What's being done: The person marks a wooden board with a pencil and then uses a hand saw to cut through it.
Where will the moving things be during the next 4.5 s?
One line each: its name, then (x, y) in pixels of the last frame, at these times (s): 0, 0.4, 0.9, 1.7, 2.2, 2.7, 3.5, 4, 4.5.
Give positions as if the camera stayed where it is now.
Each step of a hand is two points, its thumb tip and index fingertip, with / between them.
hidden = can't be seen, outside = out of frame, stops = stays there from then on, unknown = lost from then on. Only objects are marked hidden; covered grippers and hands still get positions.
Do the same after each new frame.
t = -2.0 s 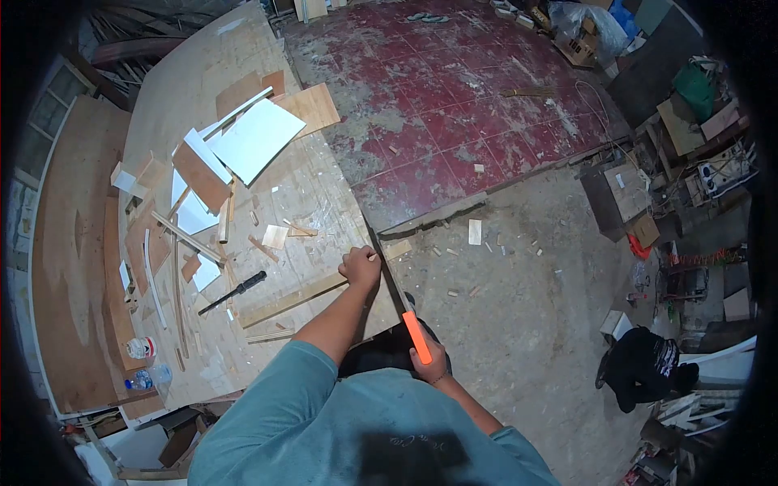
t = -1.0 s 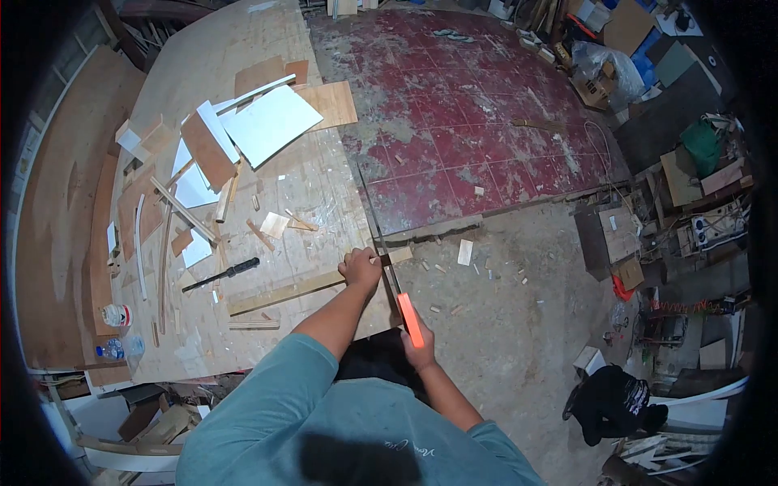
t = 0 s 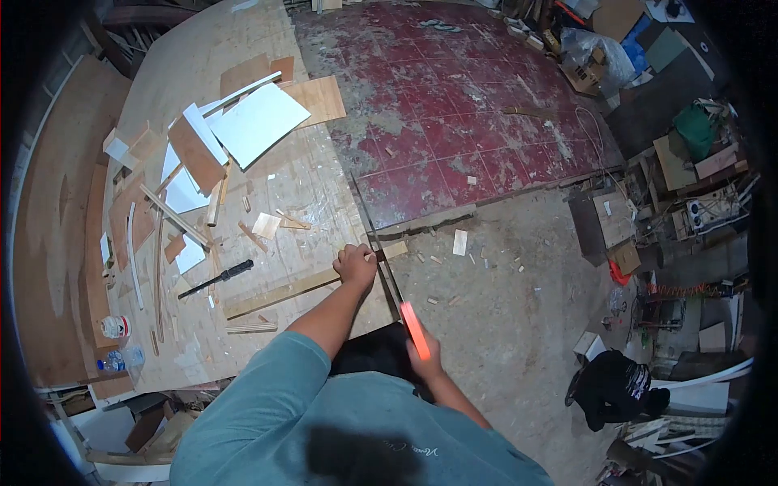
hand saw with orange handle: (391, 275) (407, 317) (405, 315) (433, 291) (424, 295) (397, 289) (399, 289) (399, 283) (407, 280)
left hand: (374, 258)/(370, 255) (375, 256)/(370, 255) (372, 266)/(367, 255) (376, 257)/(368, 253) (379, 259)/(380, 250) (373, 251)/(371, 250) (382, 252)/(367, 241) (384, 254)/(372, 247) (390, 252)/(371, 251)
right hand: (408, 342)/(413, 317) (433, 392)/(432, 363) (440, 393)/(440, 360) (450, 375)/(458, 350) (444, 373)/(450, 342) (420, 354)/(425, 329) (420, 344)/(423, 340) (420, 339)/(420, 335) (436, 330)/(433, 337)

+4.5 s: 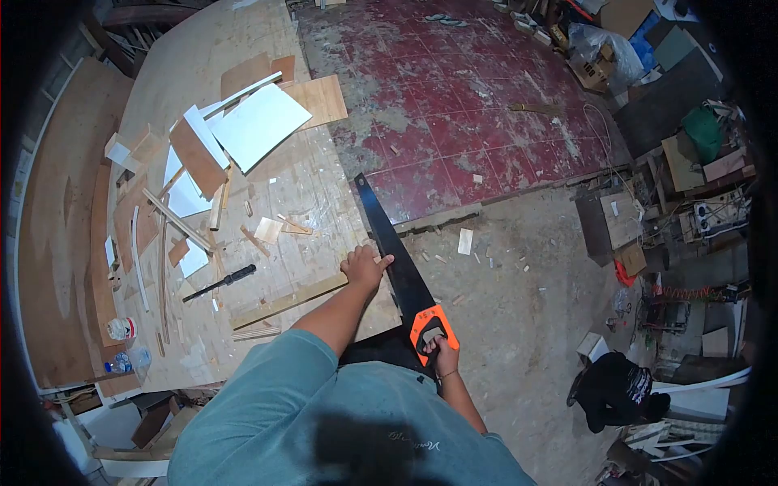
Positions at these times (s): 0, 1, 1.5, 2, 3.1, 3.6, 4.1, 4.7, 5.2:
hand saw with orange handle: (408, 286) (415, 287) (399, 294) (392, 297) (401, 305) (384, 265) (386, 271) (392, 280) (388, 273)
long narrow wooden board: (322, 287) (316, 290) (319, 287) (321, 287) (318, 288) (315, 287) (313, 283) (311, 284) (308, 277)
left hand: (392, 258)/(373, 256) (379, 266)/(376, 258) (379, 263)/(375, 257) (370, 263)/(370, 257) (376, 264)/(370, 262) (376, 270)/(369, 258) (374, 268)/(369, 257) (373, 267)/(366, 258) (369, 263)/(362, 251)
right hand: (437, 336)/(433, 343) (431, 355)/(433, 339) (418, 353)/(424, 331) (406, 358)/(412, 332) (419, 362)/(421, 339) (399, 325)/(403, 300) (404, 335)/(405, 311) (410, 345)/(407, 327) (404, 336)/(403, 315)

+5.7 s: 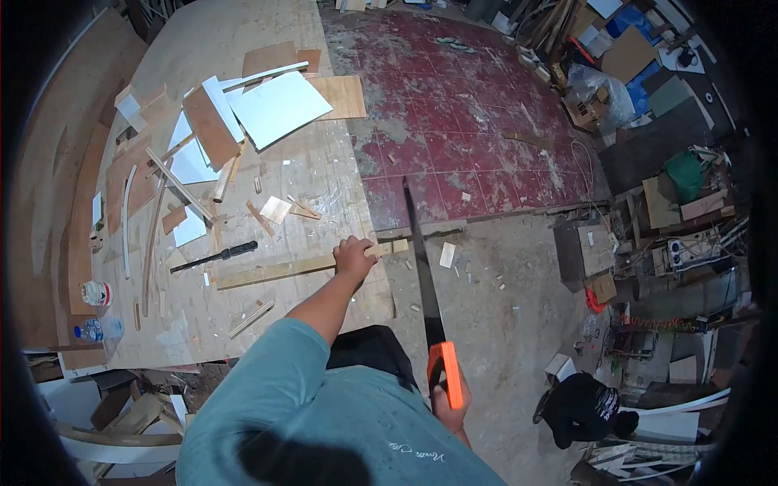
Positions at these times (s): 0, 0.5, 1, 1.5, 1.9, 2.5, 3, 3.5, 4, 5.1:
hand saw with orange handle: (430, 307) (407, 304) (408, 311) (420, 335) (411, 316) (407, 310) (403, 302) (412, 315) (410, 310) (383, 243)
left hand: (376, 258)/(371, 247) (379, 270)/(374, 258) (380, 271)/(373, 259) (379, 268)/(371, 258) (378, 267)/(371, 257) (374, 251)/(360, 229) (364, 239)/(346, 215) (361, 238)/(348, 219) (368, 240)/(361, 219) (362, 241)/(355, 220)
right hand: (437, 392)/(447, 365) (425, 375)/(431, 348) (423, 376)/(429, 351) (444, 408)/(450, 380) (432, 383)/(437, 353) (423, 375)/(428, 338) (419, 366)/(422, 334) (432, 382)/(434, 349) (431, 380)/(434, 349) (396, 293)/(398, 272)

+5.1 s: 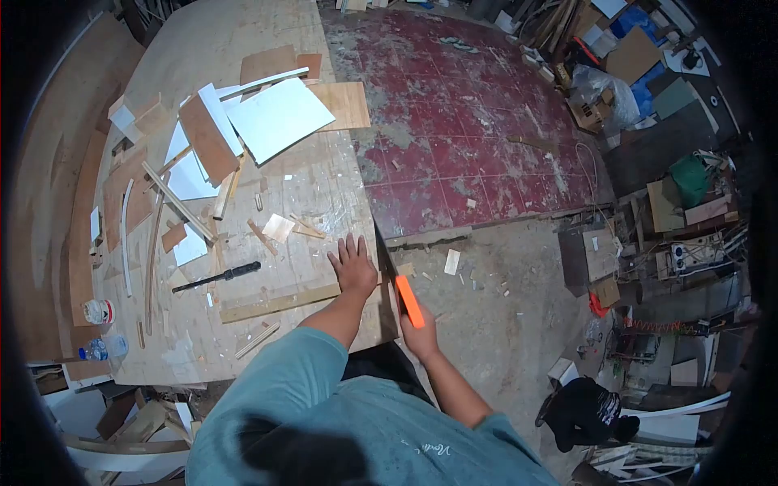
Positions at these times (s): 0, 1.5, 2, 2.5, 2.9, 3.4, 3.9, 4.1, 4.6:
hand saw with orange handle: (390, 266) (391, 248) (393, 253) (408, 293) (428, 319) (421, 321) (402, 267) stops
right hand: (404, 318)/(407, 296) (406, 302)/(409, 279) (404, 315)/(410, 292) (427, 360)/(427, 334) (463, 384)/(459, 357) (447, 390)/(445, 361) (422, 320)/(421, 297) stops

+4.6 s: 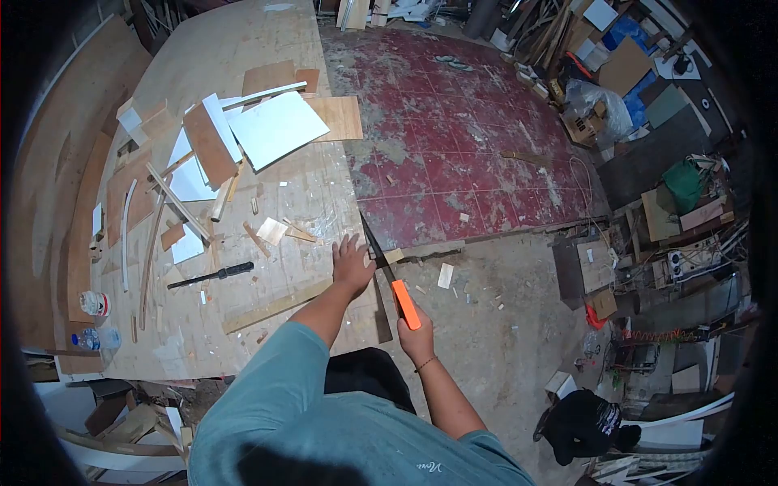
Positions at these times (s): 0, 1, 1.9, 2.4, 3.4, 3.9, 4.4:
hand saw with orange handle: (388, 270) (395, 293) (391, 284) (387, 284) (397, 314) (408, 327) (400, 318)
long narrow wooden board: (314, 290) (311, 274) (312, 275) (308, 282) hidden hidden (305, 282)
left hand: (371, 261)/(364, 244) (373, 278)/(343, 247) (371, 271)/(349, 247) (372, 270)/(352, 249) unknown
right hand: (403, 320)/(405, 298) (407, 348)/(408, 323) (399, 347)/(401, 327) (400, 345)/(403, 320) (404, 378)/(414, 354) (429, 395)/(432, 366) (425, 387)/(425, 354)

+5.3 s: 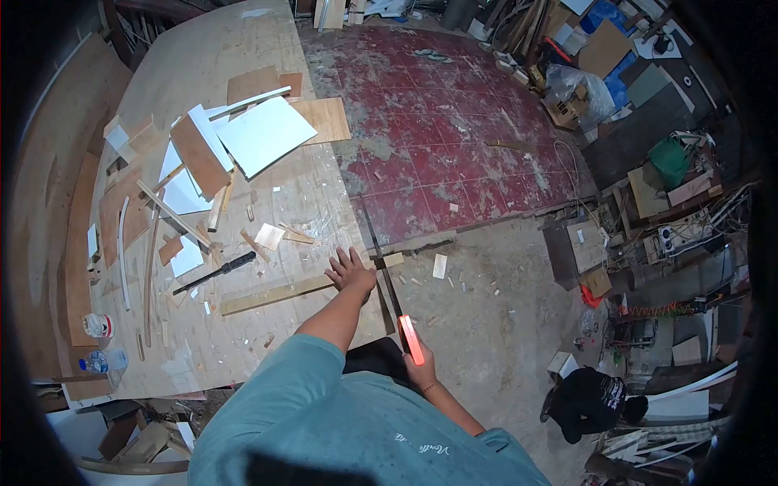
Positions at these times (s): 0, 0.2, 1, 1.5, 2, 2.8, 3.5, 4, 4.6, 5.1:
hand saw with orange handle: (394, 295) (399, 302) (402, 297) (404, 288) (409, 278) (397, 280) (402, 306) (412, 294) (421, 318) (466, 315)
right hand: (406, 352)/(408, 334) (417, 367)/(418, 344) (419, 364)/(420, 340) (425, 352)/(427, 329) (419, 342)/(423, 323) (412, 340)/(413, 317) (417, 369)/(420, 347) (437, 354)/(435, 327) (439, 381)/(444, 354) (468, 387)/(470, 390)

